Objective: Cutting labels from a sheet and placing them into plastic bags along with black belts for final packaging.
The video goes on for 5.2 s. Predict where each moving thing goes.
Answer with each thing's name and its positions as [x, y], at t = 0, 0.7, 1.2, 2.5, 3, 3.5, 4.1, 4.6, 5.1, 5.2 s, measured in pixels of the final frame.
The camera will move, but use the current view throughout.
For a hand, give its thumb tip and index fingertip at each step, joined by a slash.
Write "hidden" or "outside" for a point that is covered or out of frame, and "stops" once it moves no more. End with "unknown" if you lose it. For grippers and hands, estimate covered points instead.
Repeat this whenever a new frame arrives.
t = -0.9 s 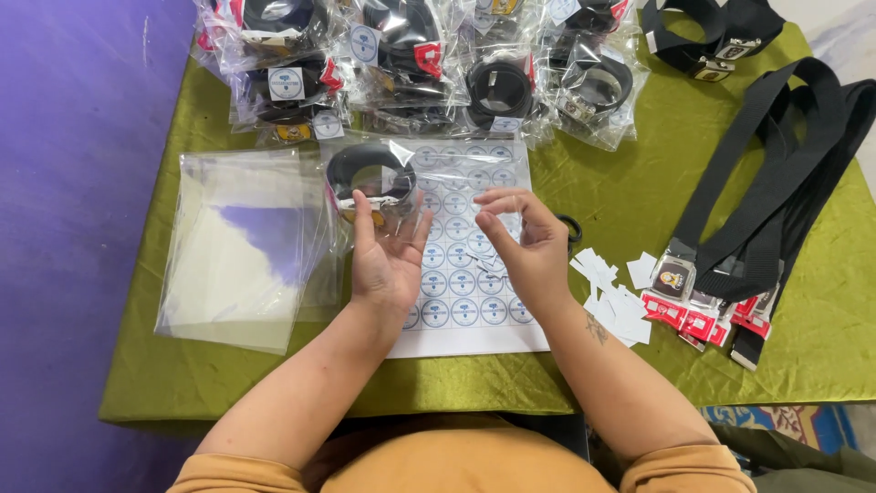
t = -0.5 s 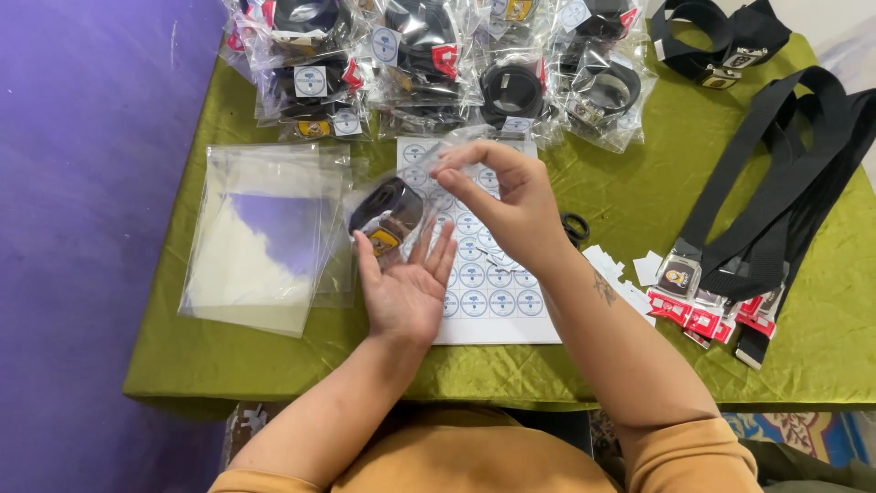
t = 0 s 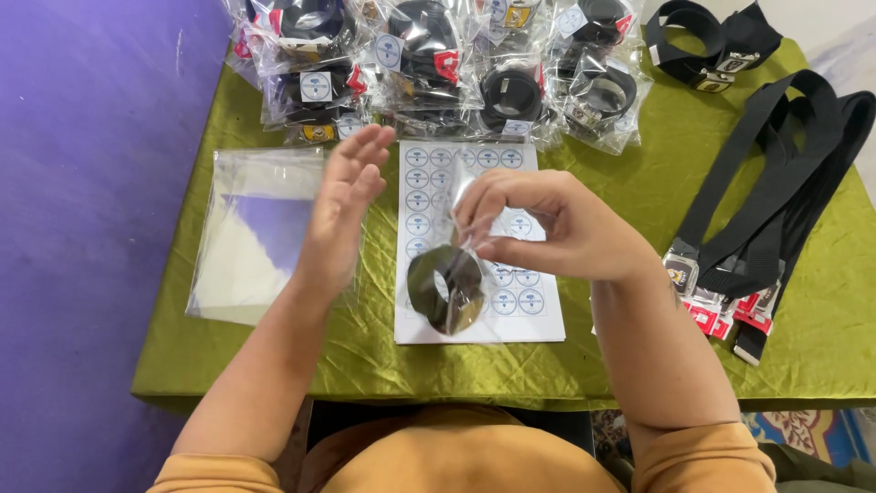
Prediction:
clear plastic bag with coiled black belt: [448, 274] [477, 291] [474, 287] [478, 269] [478, 269] [481, 275] [486, 282] [485, 273] [466, 176] [464, 172]
left hand: [374, 171]/[379, 129] [465, 200]/[467, 197] [446, 184]/[450, 182] [458, 183]/[457, 178] [464, 189]/[464, 196] [500, 214]/[486, 216] [458, 291]/[429, 263] [440, 275]/[439, 267] [409, 178]/[438, 175] [416, 182]/[434, 172]
right hand: [473, 254]/[470, 250] [560, 225]/[555, 222] [556, 218]/[566, 211] [577, 223]/[575, 204] [582, 218]/[582, 226] [550, 226]/[555, 237] [591, 208]/[574, 198] [585, 187]/[585, 179] [609, 127]/[608, 116] [614, 131]/[615, 121]

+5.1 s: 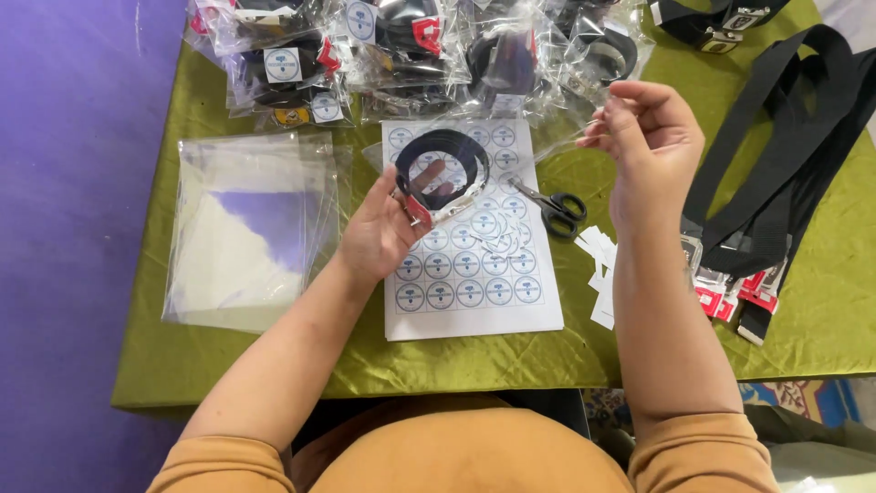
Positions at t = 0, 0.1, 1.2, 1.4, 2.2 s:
clear plastic bag with coiled black belt: [454, 164] [452, 158] [380, 142] [379, 141] [451, 187]
left hand: [391, 168]/[424, 161] [399, 171]/[420, 158] [340, 161]/[370, 150] [339, 158]/[373, 149] [415, 199]/[417, 167]
right hand: [613, 105]/[612, 92] [618, 108]/[619, 96] [501, 183]/[507, 189] [471, 201]/[480, 216] [580, 168]/[576, 162]

